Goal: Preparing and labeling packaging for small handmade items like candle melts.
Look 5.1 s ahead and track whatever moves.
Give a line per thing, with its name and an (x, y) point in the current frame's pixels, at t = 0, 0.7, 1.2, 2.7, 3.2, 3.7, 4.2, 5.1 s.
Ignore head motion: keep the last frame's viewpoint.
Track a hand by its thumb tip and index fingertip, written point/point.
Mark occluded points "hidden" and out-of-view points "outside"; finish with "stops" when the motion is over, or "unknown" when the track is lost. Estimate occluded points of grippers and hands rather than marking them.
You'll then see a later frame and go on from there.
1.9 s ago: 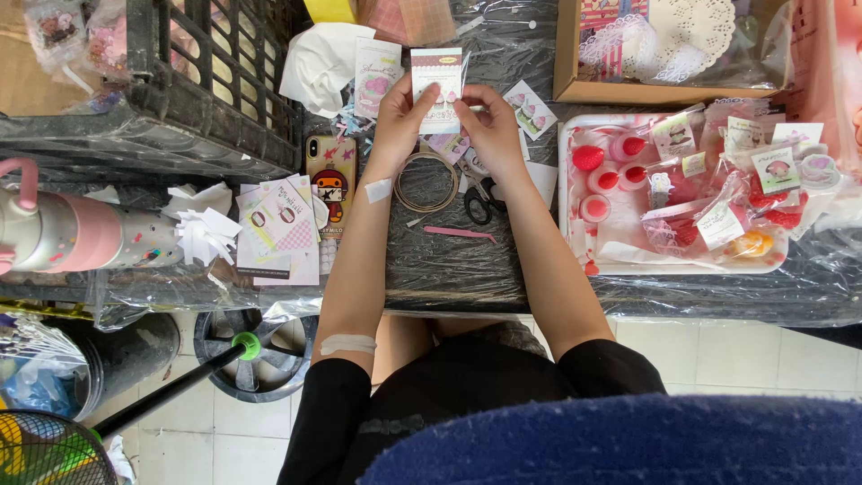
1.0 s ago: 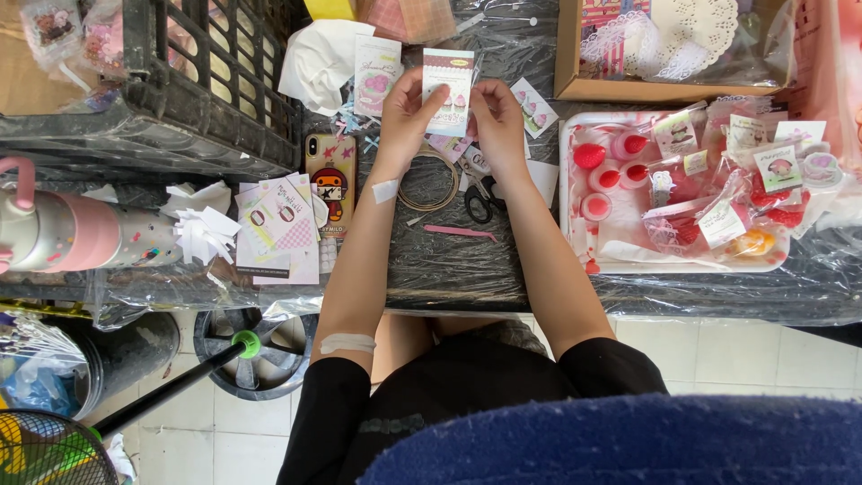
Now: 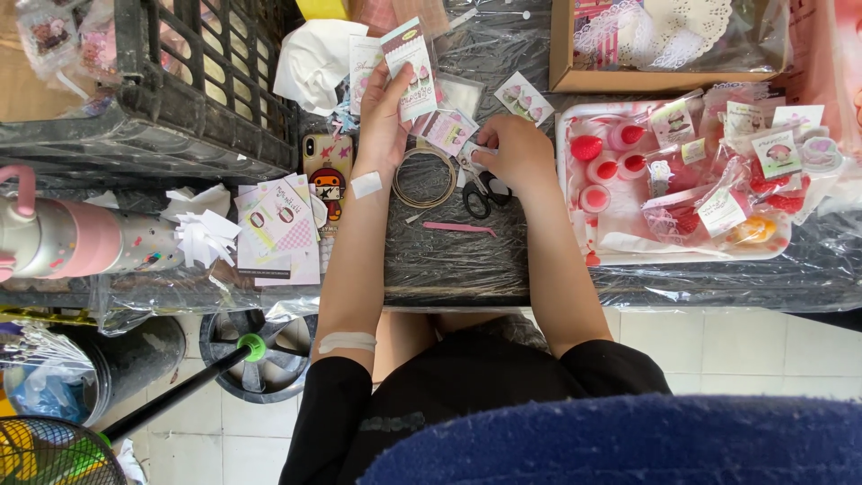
tall cupcake-print card with brown header: (409, 69) (380, 62) (404, 79) (391, 91) stops
clear bag with red and pink candle: hidden (387, 102) (412, 102) (407, 121) (406, 121) (406, 119) (408, 118) (407, 112)
small white label with round dessert picture: (471, 155) (435, 129) (422, 127) (393, 143) (393, 144) (394, 143) (395, 142) (402, 138)
left hand: (407, 69)/(404, 50) (375, 74)/(415, 41) (391, 77)/(437, 46) (381, 94)/(442, 54) (379, 91)/(444, 54) (375, 91)/(443, 54) (377, 92)/(444, 54) (388, 84)/(432, 53)
right hand: (478, 160)/(486, 145) (444, 132)/(448, 123) (435, 137)/(440, 124) (403, 153)/(436, 147) (403, 154)/(434, 148) (404, 153)/(434, 147) (405, 151)/(434, 147) (410, 148)/(435, 143)

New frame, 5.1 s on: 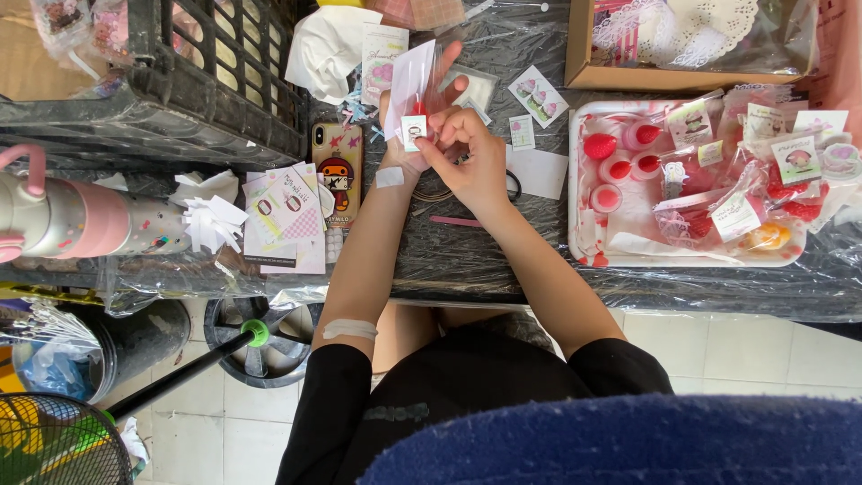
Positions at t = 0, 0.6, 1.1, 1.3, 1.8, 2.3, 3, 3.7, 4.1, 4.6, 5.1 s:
tall cupcake-print card with brown header: (408, 81) (401, 73) (449, 70) (456, 73) (468, 80) (476, 70) (478, 68) (486, 71) (486, 70) (487, 68) (468, 64)
clear bag with red and pink candle: (420, 105) (411, 93) hidden hidden hidden hidden hidden hidden hidden hidden (482, 92)
small white label with round dessert picture: (415, 132) (462, 91) (484, 119) (479, 124) (479, 124) (479, 124) (479, 124) (479, 124) (479, 124) (479, 124) hidden
left hand: (402, 76)/(448, 46) (393, 68)/(429, 42) (449, 71)/(438, 49) (455, 75)/(445, 50) (464, 88)/(461, 60) (468, 98)/(469, 72) (469, 99)/(467, 62) (468, 99)/(467, 63) (467, 96)/(466, 60) (469, 90)/(459, 47) (471, 88)/(465, 66)
right hand: (422, 142)/(449, 138) (467, 103)/(480, 95) (491, 118)/(494, 114) (488, 98)/(490, 86) (479, 95)/(486, 92) (492, 85)/(494, 82) (495, 81)/(497, 75) (504, 78)/(503, 78) (505, 77)/(503, 79) (503, 77)/(506, 81) (465, 108)/(477, 107)

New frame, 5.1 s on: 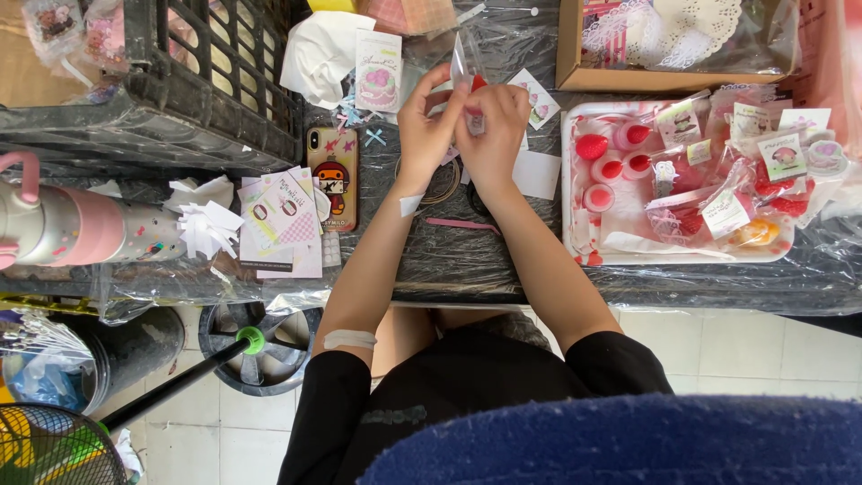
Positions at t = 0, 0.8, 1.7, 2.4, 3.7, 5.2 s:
tall cupcake-print card with brown header: (459, 65) (447, 74) (431, 63) (453, 60) (448, 69) (420, 61)
clear bag with red and pink candle: (474, 92) (464, 94) (474, 95) (462, 91) (461, 93) (427, 91)
left hand: (463, 88)/(456, 67) (442, 82)/(437, 48) (428, 76)/(419, 53) (449, 84)/(456, 74) (434, 71)/(436, 60) (407, 58)/(413, 59)
right hand: (457, 108)/(469, 107) (439, 113)/(458, 74) (455, 89)/(469, 76) (462, 98)/(455, 67) (477, 78)/(476, 81) (478, 114)/(480, 104)

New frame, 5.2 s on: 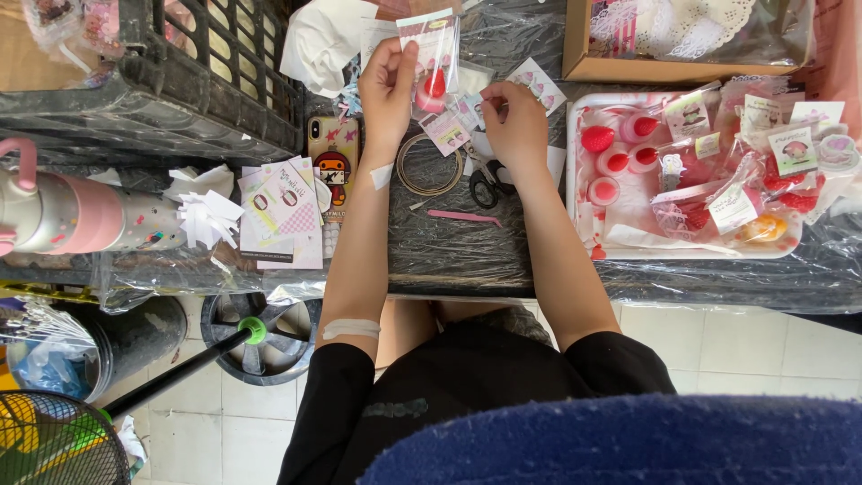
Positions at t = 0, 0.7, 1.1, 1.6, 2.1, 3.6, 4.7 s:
tall cupcake-print card with brown header: (426, 51) (446, 53) (446, 57) (449, 60) (444, 63) (452, 79) (448, 72)
clear bag with red and pink candle: (432, 82) (457, 78) (458, 84) (459, 89) (455, 90) (581, 63) (491, 104)
small white label with round dessert picture: (477, 109) (442, 109) (441, 106) (441, 111) (508, 68) (501, 94) (501, 94)
left hand: (412, 48)/(418, 49) (437, 60)/(438, 62) (434, 60)/(437, 62) (437, 62)/(440, 65) (431, 59)/(434, 66) (453, 79)/(429, 29) (479, 96)/(480, 95)
right hand: (484, 107)/(486, 97) (448, 104)/(461, 101) (447, 102)/(457, 94) (446, 105)/(450, 88) (522, 63)/(524, 61) (623, 66)/(647, 41) (528, 85)/(537, 77)

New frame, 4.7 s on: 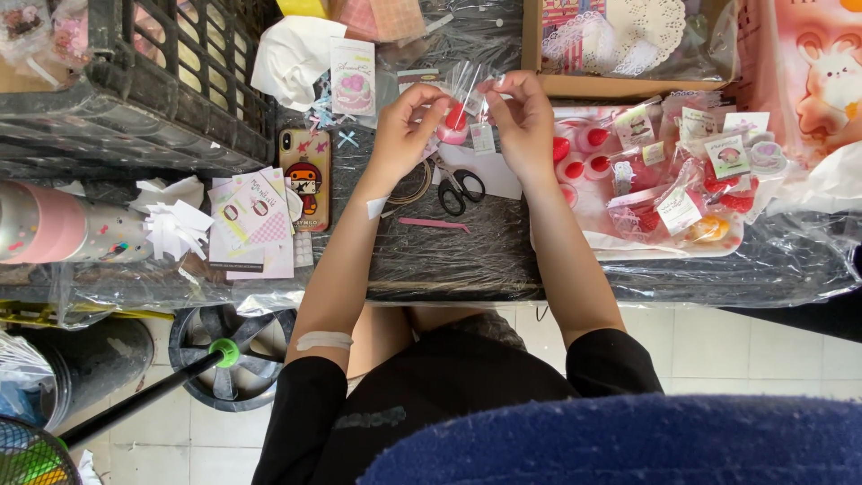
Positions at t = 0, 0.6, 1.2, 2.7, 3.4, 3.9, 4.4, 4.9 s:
clear bag with red and pink candle: (458, 112) (438, 140) (435, 143) (436, 150) (434, 145) stops
white card with three strawberry desserts: (492, 88) (492, 88) (485, 97) (430, 113) (437, 105) stops
left hand: (446, 104)/(447, 103) (422, 123)/(423, 117) (417, 124)/(417, 125) (420, 125)/(422, 114) (420, 125)/(413, 109) (411, 124)/(409, 110) stops
right hand: (491, 94)/(499, 87) (477, 110)/(480, 98) (509, 113)/(505, 82) (457, 128)/(463, 109) (464, 113)/(470, 110) (468, 108)/(477, 109) (465, 109)/(475, 110) (462, 108)/(470, 109)

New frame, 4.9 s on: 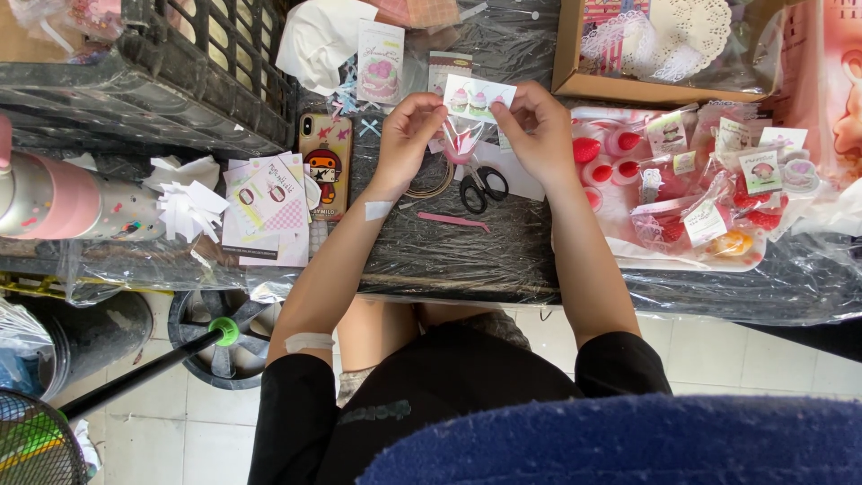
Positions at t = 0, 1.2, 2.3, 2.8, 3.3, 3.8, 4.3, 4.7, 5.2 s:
white card with three strawberry desserts: (478, 100) (473, 103) (499, 108) stops
left hand: (441, 114)/(441, 105) (446, 116)/(444, 103) (439, 110)/(428, 98) (443, 113)/(438, 107) (454, 128)/(453, 119) (453, 123)/(448, 114) (454, 127)/(454, 118) (454, 124)/(450, 115) (452, 125)/(449, 106)
right hand: (495, 106)/(504, 108) (490, 110)/(505, 104) (497, 105)/(500, 86) (498, 113)/(501, 105) (472, 130)/(483, 103) (507, 97)/(506, 91) (476, 131)/(489, 92) (481, 123)/(489, 107) (479, 135)/(485, 117)

